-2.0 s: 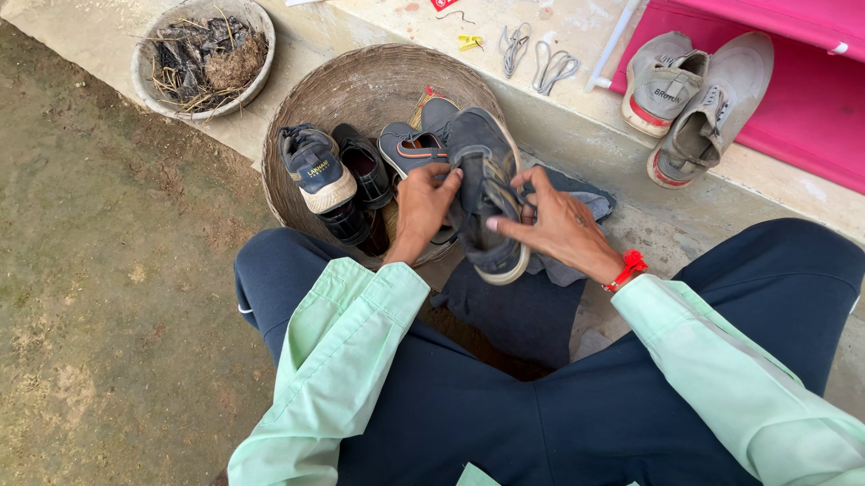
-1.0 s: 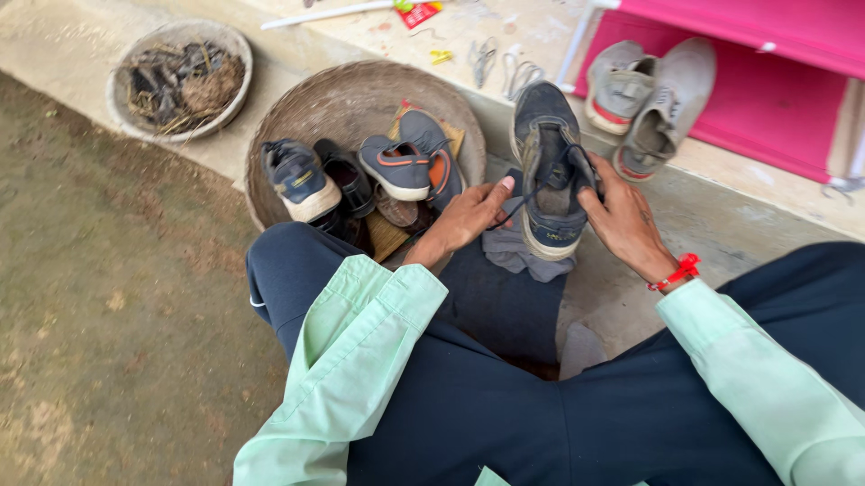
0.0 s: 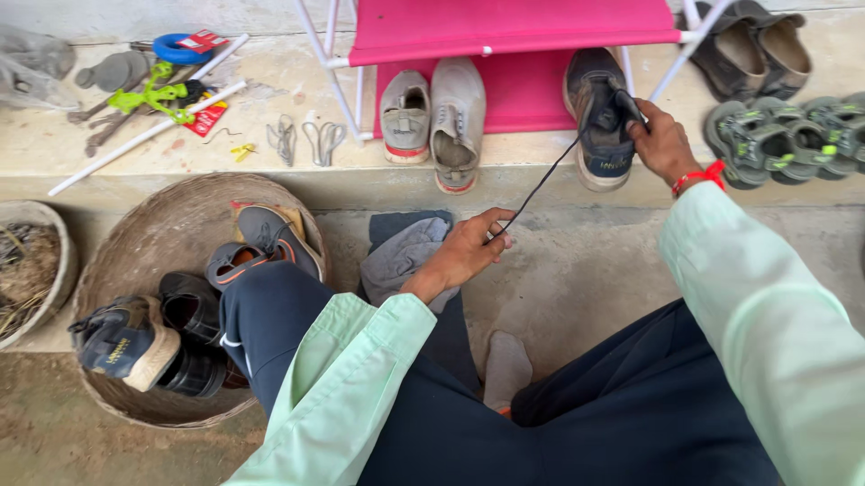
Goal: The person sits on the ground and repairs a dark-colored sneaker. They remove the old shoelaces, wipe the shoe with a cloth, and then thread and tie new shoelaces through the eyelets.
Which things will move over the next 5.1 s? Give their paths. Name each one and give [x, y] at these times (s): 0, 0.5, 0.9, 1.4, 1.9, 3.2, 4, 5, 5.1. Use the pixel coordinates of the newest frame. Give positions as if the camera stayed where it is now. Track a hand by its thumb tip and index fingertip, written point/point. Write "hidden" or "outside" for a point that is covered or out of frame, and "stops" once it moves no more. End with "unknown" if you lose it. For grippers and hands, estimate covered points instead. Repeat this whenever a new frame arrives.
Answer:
black shoelace: [554, 167] [536, 154] [453, 248] [371, 258] [308, 304] [347, 280] [253, 254] [303, 225] [304, 223]
left hand: [510, 240]/[514, 217] [448, 211]/[458, 189] [413, 209]/[419, 193] [327, 256]/[308, 243] [259, 260]/[281, 254] [324, 252]/[335, 242] [60, 266]/[69, 259] [92, 297]/[94, 280] [91, 290]/[90, 273]
right hand: [632, 127]/[636, 105] [657, 72]/[650, 65] [456, 176]/[442, 155] [352, 236]/[365, 243] [348, 344]/[360, 334] [329, 250]/[329, 242] [393, 239]/[396, 238] [462, 167]/[457, 156] [463, 163]/[459, 152]

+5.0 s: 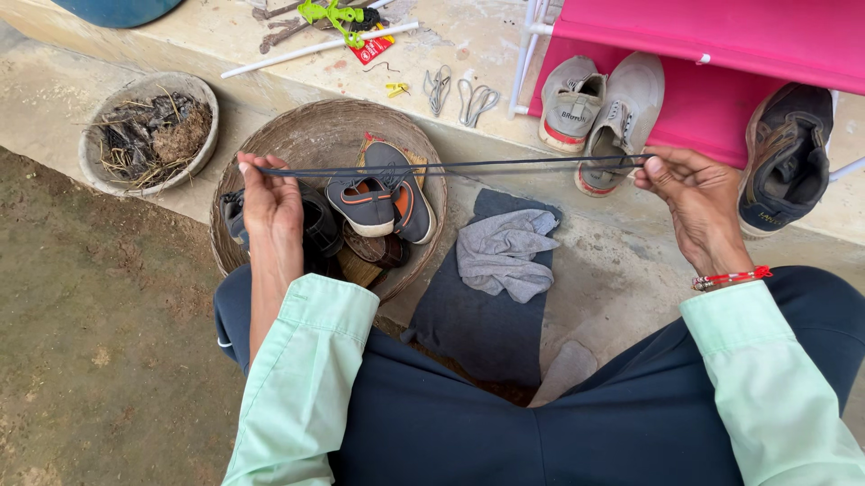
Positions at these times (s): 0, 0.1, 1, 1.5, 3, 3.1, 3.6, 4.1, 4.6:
black shoelace: [453, 167] [458, 165] [496, 237] [492, 241] [482, 234] [473, 247] [506, 239] [510, 228] [501, 217]
left hand: [239, 167]/[245, 152] [243, 161]/[247, 145] [484, 192]/[499, 194] [494, 211]/[510, 210] [435, 181]/[450, 181] [447, 186]/[463, 189] [501, 215]/[517, 225] [506, 219]/[500, 204] [483, 232]/[482, 239]
right hand: [649, 163]/[647, 149] [654, 159]/[652, 146] [510, 209]/[508, 198] [501, 200]/[500, 187] [536, 216]/[521, 210] [533, 236]/[510, 230] [515, 226]/[520, 197] [502, 247]/[492, 208] [528, 222]/[523, 210]

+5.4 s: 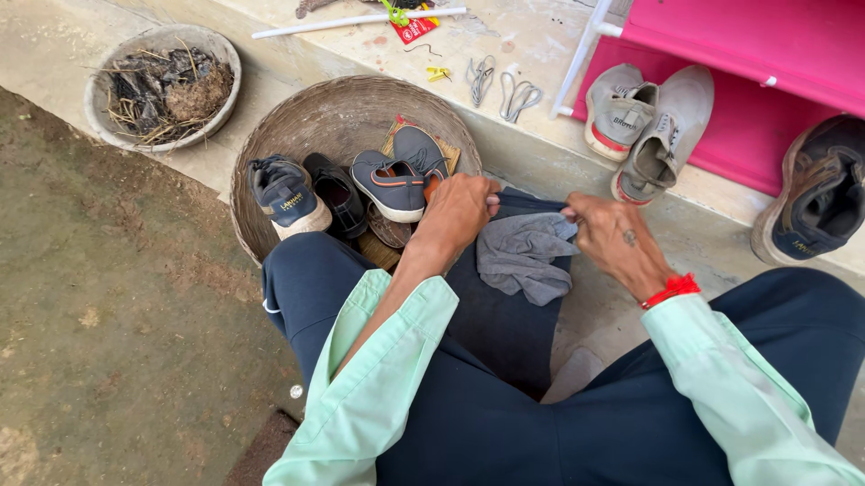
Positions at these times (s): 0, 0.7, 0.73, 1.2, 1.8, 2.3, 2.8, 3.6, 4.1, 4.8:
black shoelace: [530, 204] [497, 117] [495, 113] [465, 189] [512, 180] [505, 215] [476, 203] [563, 53] [551, 61] [547, 57]
left hand: [488, 197]/[487, 201] [448, 149]/[440, 130] [450, 145]/[445, 135] [448, 123]/[470, 145] [501, 191]/[506, 186] [502, 209]/[502, 207] [463, 188]/[464, 188] [439, 127]/[415, 108] [417, 131]/[395, 109] [383, 159]/[360, 130]
right hand: [592, 213]/[577, 211] [524, 113]/[524, 142] [521, 112]/[522, 142] [524, 191]/[506, 183] [552, 174]/[555, 175] [500, 246]/[503, 170] [494, 218]/[498, 238] [565, 53]/[549, 66] [555, 73]/[553, 75] [497, 103]/[499, 78]

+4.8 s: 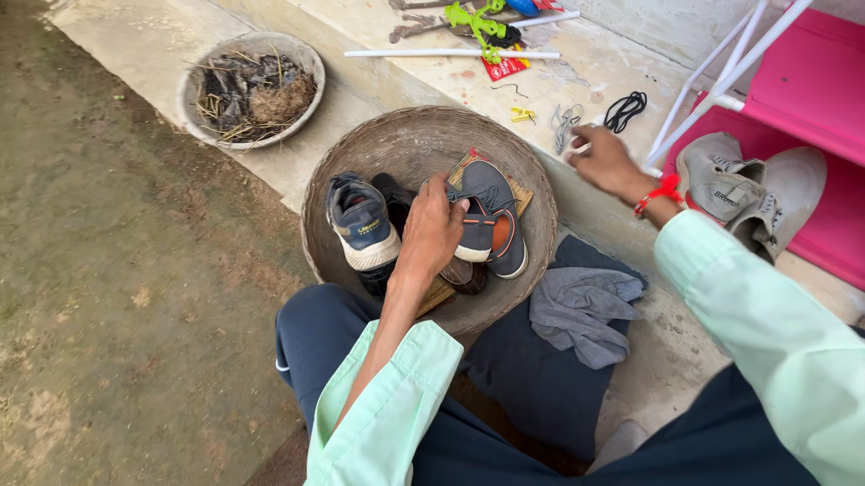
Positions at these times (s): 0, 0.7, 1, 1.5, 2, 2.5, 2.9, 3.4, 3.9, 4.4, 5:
dark navy laced sneaker with cream sole: [362, 223] [367, 224] [370, 214] [515, 186] [549, 210] [547, 222] [541, 236] [548, 267] [546, 272] [572, 268] [561, 265]
light grey cloth: [584, 312] [584, 312] [584, 312] [584, 312] [584, 312] [575, 313] [574, 291] [630, 242] [641, 274] [698, 245] [654, 259]
left hand: [463, 203]/[444, 173] [327, 200]/[319, 174] [332, 198]/[329, 174] [490, 230]/[459, 224] [528, 256]/[514, 250] [522, 260]/[515, 231] [519, 262]/[518, 233] [548, 282]/[563, 263] [548, 297]/[567, 278] [562, 294]/[573, 277] [559, 289]/[563, 267]
right hand: [570, 159]/[574, 133] [374, 243]/[358, 196] [389, 267]/[384, 229] [504, 284]/[518, 265] [559, 330]/[570, 290] [562, 347]/[577, 290] [581, 311]/[603, 298] [630, 308]/[609, 253] [676, 321]/[644, 274] [695, 302]/[697, 246] [657, 309]/[636, 260]

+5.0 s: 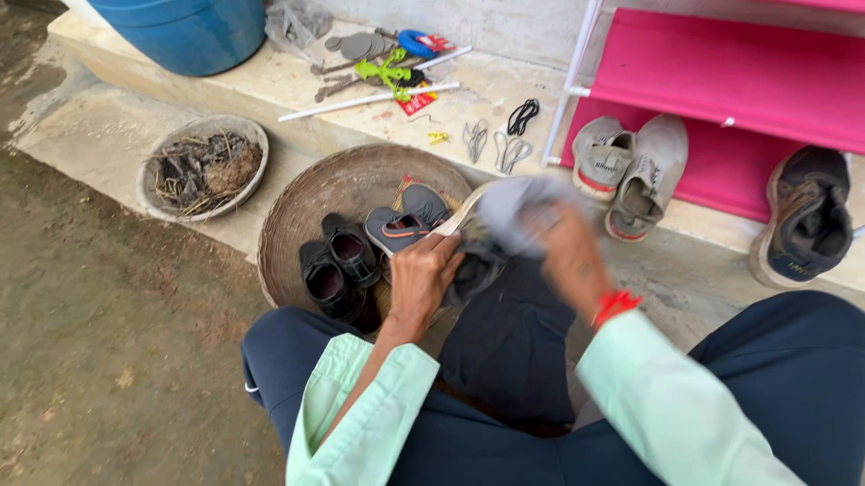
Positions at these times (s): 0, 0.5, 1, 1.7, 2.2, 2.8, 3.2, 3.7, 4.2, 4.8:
dark navy laced sneaker with cream sole: [473, 243] [484, 224] [472, 202] [454, 196] [454, 219] [427, 209] [430, 219] [429, 222] [471, 213] [508, 238]
light grey cloth: [520, 212] [534, 198] [481, 256] [459, 261] [472, 165] [492, 178] [501, 231] [498, 254] [513, 294] [512, 320]
left hand: [458, 256]/[455, 236] [454, 245]/[449, 229] [435, 233]/[424, 222] [418, 224]/[411, 217] [423, 225]/[418, 236] [419, 239]/[420, 240] [417, 248]/[419, 251] [419, 242]/[410, 245] [450, 257]/[443, 241] [511, 257]/[501, 247]
right hand: [541, 255]/[509, 217] [549, 245]/[526, 210] [500, 312]/[485, 270] [486, 313]/[461, 281] [492, 215]/[478, 172] [536, 225]/[523, 171] [498, 275]/[473, 260] [490, 294]/[470, 280] [498, 252]/[513, 239] [526, 273]/[526, 281]

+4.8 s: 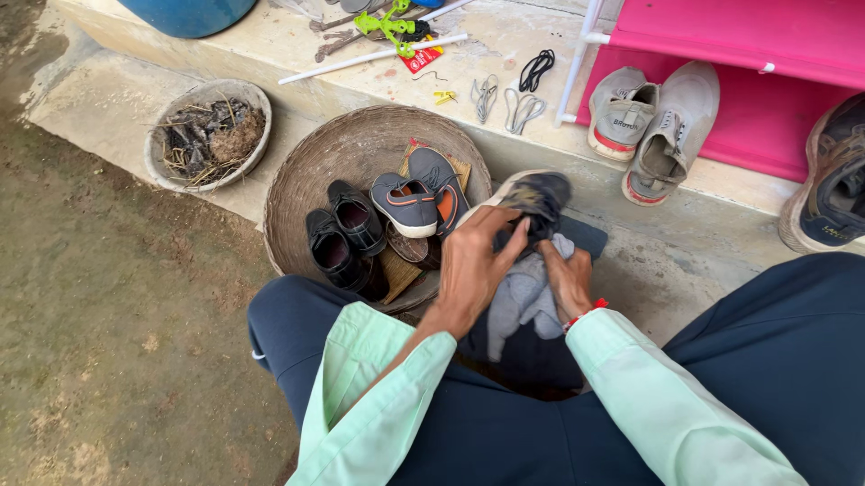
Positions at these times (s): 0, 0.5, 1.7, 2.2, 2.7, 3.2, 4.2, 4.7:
dark navy laced sneaker with cream sole: [520, 209] [509, 184] [446, 214] [437, 210] [417, 213] [465, 220] [454, 205] [432, 213]
light grey cloth: [527, 293] [531, 260] [526, 196] [504, 189] [458, 192] [443, 196] [528, 184] [495, 195]
left hand: [522, 232]/[511, 221] [469, 218]/[495, 217] [465, 226]/[453, 218] [471, 227]/[458, 232] [474, 224]/[466, 231] [469, 229]/[468, 218] [460, 225]/[448, 218] [458, 218]/[453, 206]
right hand: [542, 245]/[541, 254] [517, 250]/[525, 250] [521, 246]/[482, 212] [507, 240]/[468, 213] [476, 248]/[436, 233] [458, 249]/[421, 228] [528, 231]/[496, 200] [496, 242]/[464, 222]

